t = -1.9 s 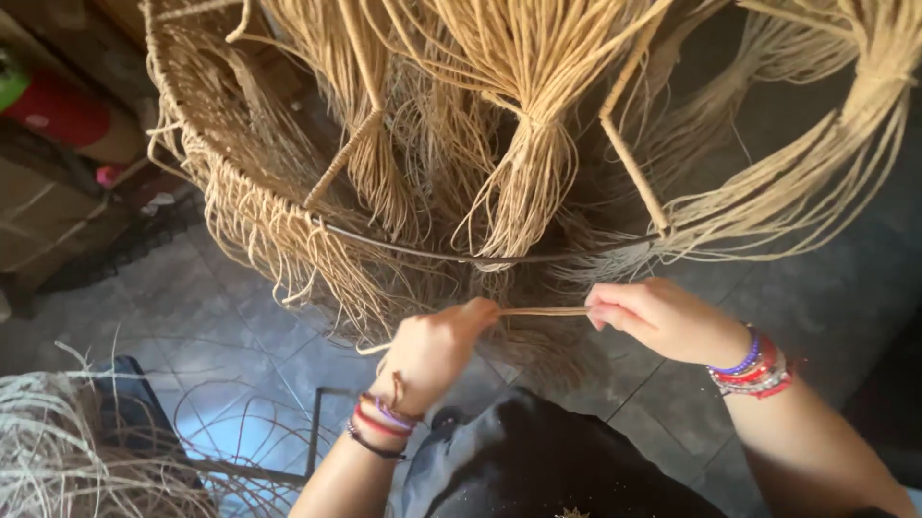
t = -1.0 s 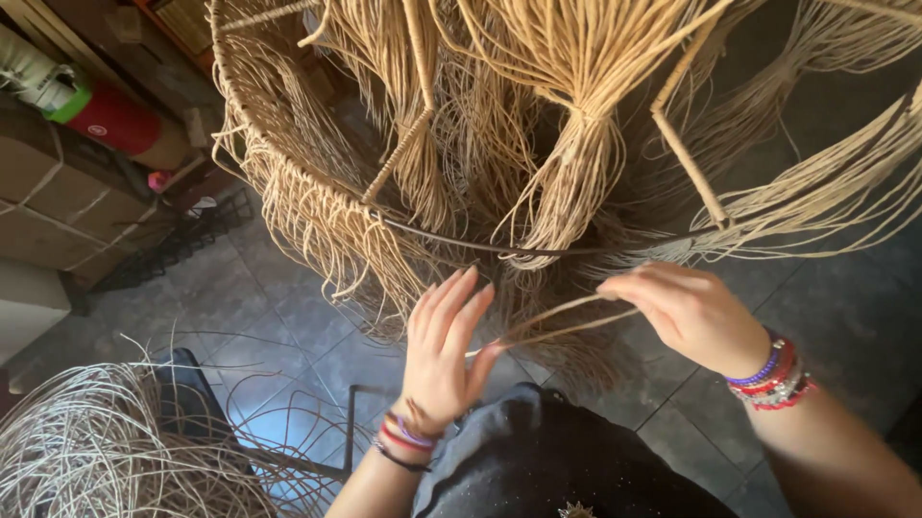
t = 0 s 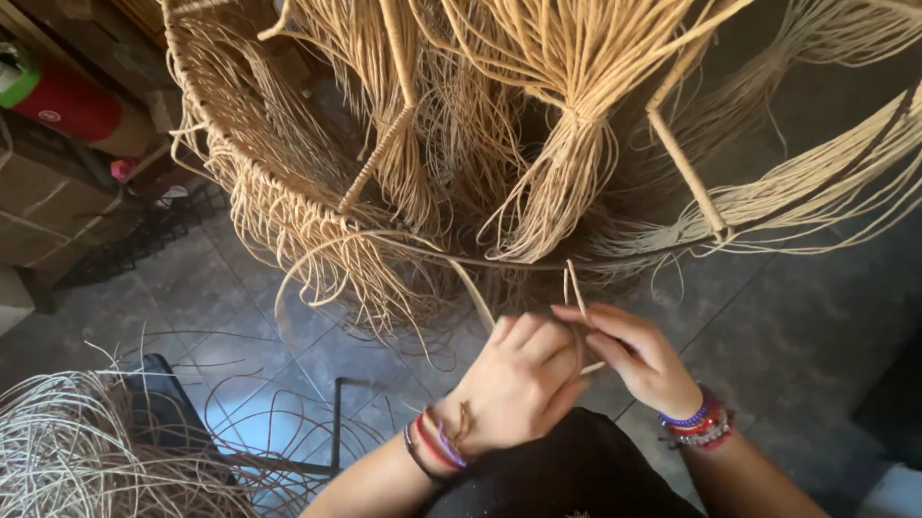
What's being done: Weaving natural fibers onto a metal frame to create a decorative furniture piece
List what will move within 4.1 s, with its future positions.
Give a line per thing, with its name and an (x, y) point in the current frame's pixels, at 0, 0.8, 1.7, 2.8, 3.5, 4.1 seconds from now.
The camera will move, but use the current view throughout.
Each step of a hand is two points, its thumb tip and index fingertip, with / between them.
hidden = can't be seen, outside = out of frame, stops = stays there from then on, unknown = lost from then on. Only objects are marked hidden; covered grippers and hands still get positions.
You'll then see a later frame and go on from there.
tan fiber strand: (573, 291) (557, 273) (552, 279) (536, 281) (538, 281) (536, 305)
left hand: (583, 373)/(562, 373) (566, 320)/(565, 310) (573, 327)/(571, 333) (552, 317)/(547, 338) (549, 330)/(540, 336) (514, 328)/(512, 275)
right hand: (581, 333)/(565, 317) (582, 305)/(572, 304) (571, 302)/(565, 292) (561, 303)/(549, 286) (557, 304)/(547, 290) (541, 317)/(535, 310)

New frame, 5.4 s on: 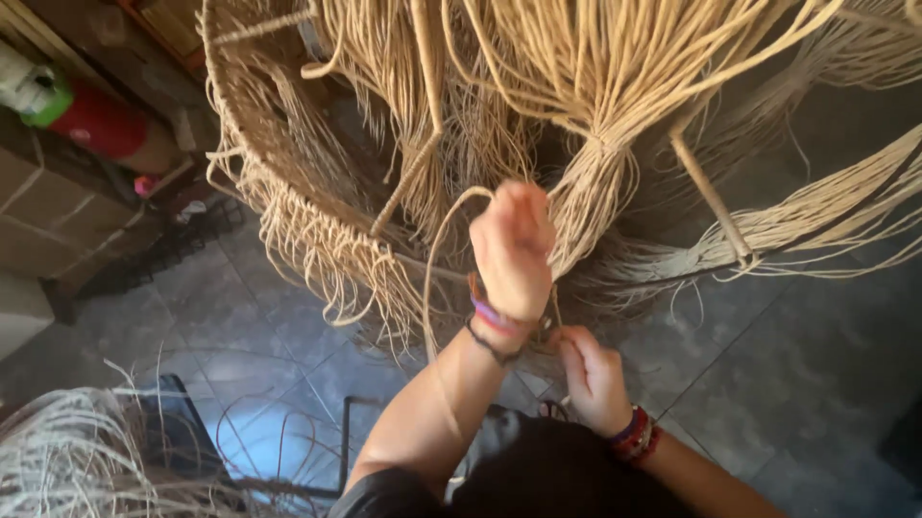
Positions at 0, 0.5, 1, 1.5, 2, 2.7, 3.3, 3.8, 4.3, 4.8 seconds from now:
tan fiber strand: (439, 245) (478, 319) (469, 344) (411, 272) (382, 270) hidden hidden hidden hidden hidden
left hand: (506, 202)/(538, 234) (508, 343)/(517, 392) (503, 368)/(506, 401) (431, 314)/(434, 318) (387, 322)/(422, 325) (280, 409)/(303, 379) outside outside outside outside
right hand: (564, 342)/(549, 341) (576, 363)/(574, 353) (572, 311)/(579, 303) (590, 298)/(598, 285) (408, 262)/(411, 247) (343, 424)/(312, 395) outside outside outside outside

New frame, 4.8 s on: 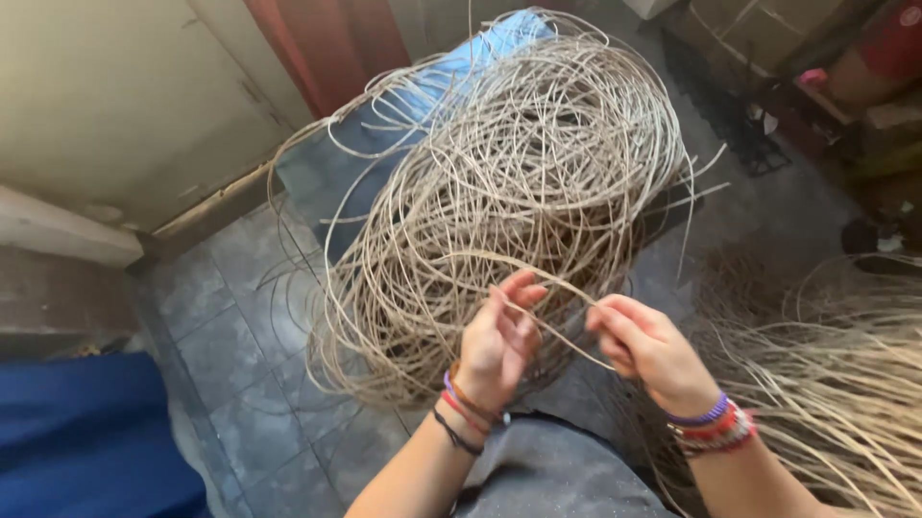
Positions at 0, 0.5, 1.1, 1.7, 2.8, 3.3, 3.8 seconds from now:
tan fiber strand: (569, 291) (657, 362) (651, 392) (655, 377) (657, 400) (657, 392) (643, 401)
left hand: (496, 286)/(530, 277) (668, 402)/(680, 430) (615, 387)/(641, 366) (631, 406)/(648, 419) (538, 276)/(565, 306) (561, 306)/(581, 340) (602, 344)/(626, 378)
right hand: (604, 310)/(594, 328) (690, 394)/(681, 389) (689, 392)/(689, 377) (678, 406)/(664, 398) (721, 438)/(699, 433) (710, 436)/(686, 432) (672, 419)/(652, 412)

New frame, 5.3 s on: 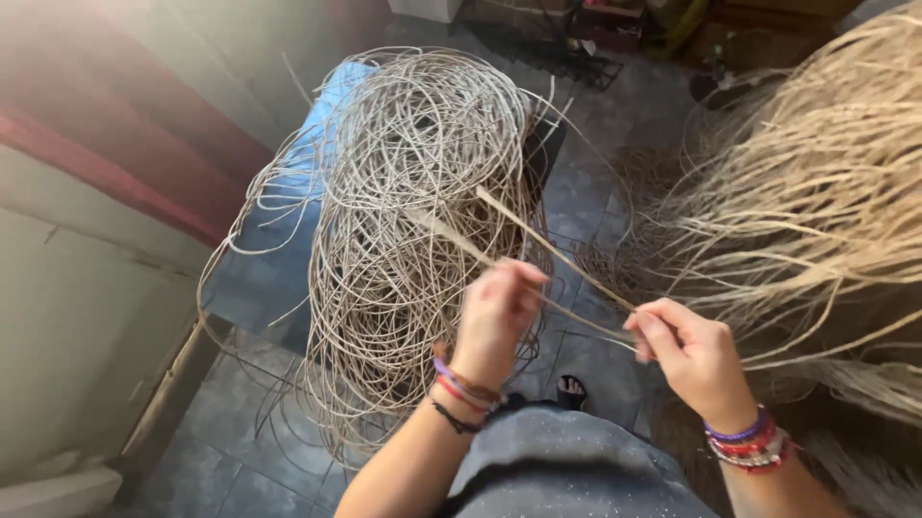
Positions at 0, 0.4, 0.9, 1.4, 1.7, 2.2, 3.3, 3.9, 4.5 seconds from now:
tan fiber strand: (588, 317) (631, 325) (710, 382) (818, 448) outside outside outside outside outside
left hand: (515, 267)/(543, 288) (601, 281)/(634, 277) (707, 342)/(738, 365) outside (826, 479)/(860, 487) outside outside outside outside
right hand: (642, 319)/(628, 332) (664, 353)/(649, 368) (736, 433)/(713, 459) outside outside outside outside outside outside

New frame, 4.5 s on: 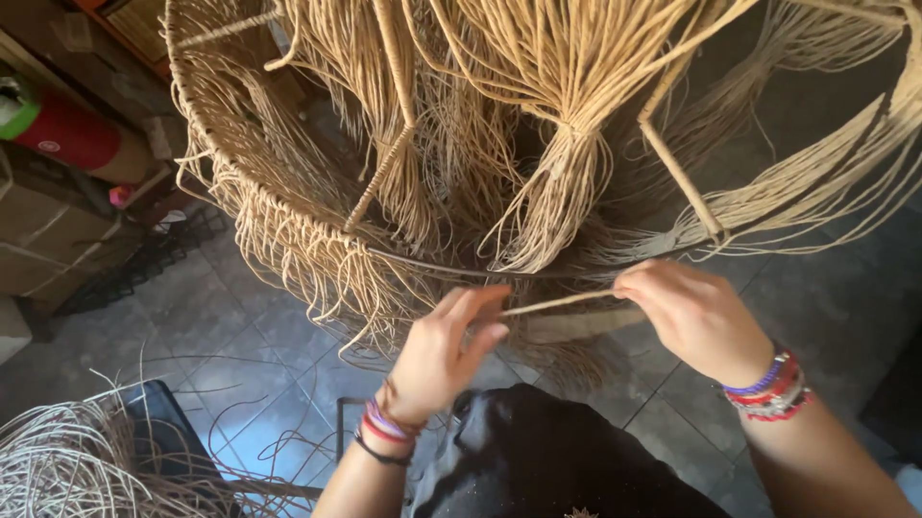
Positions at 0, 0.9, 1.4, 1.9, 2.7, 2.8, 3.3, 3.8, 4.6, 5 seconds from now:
tan fiber strand: (559, 304) (573, 299) (581, 297) (574, 287) (563, 296) (566, 299) (564, 295) (556, 297) (544, 310) (540, 306)
left hand: (499, 322)/(506, 299) (599, 376)/(580, 376) (580, 295)/(572, 285) (545, 345)/(546, 357) (572, 356)/(564, 362) (581, 341)/(584, 342) (559, 335)/(544, 344) (572, 328)/(560, 329) (533, 331)/(529, 290) (503, 330)/(515, 296)
right hand: (625, 291)/(618, 290) (595, 335)/(569, 328) (604, 304)/(591, 297) (594, 306)/(591, 298) (588, 305)/(581, 296) (586, 307)/(581, 298) (587, 302)/(582, 293) (570, 318)/(571, 310) (553, 328)/(556, 320) (545, 330)/(549, 331)

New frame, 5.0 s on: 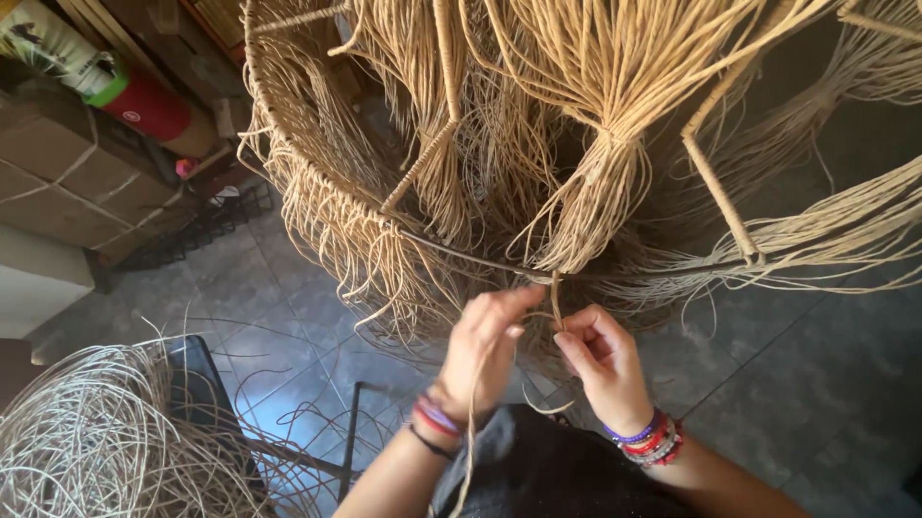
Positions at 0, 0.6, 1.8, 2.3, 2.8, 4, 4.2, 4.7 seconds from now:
tan fiber strand: (556, 311) (533, 301) (444, 315) (470, 280) (429, 263) hidden hidden hidden
left hand: (516, 328)/(532, 297) (458, 193)/(475, 251) (468, 320)/(480, 370) (445, 313)/(456, 339) (383, 327)/(425, 308) outside outside outside
right hand: (559, 336)/(563, 338) (552, 326)/(542, 323) (562, 298)/(559, 272) (566, 290)/(568, 275) (489, 303)/(480, 279) outside outside outside

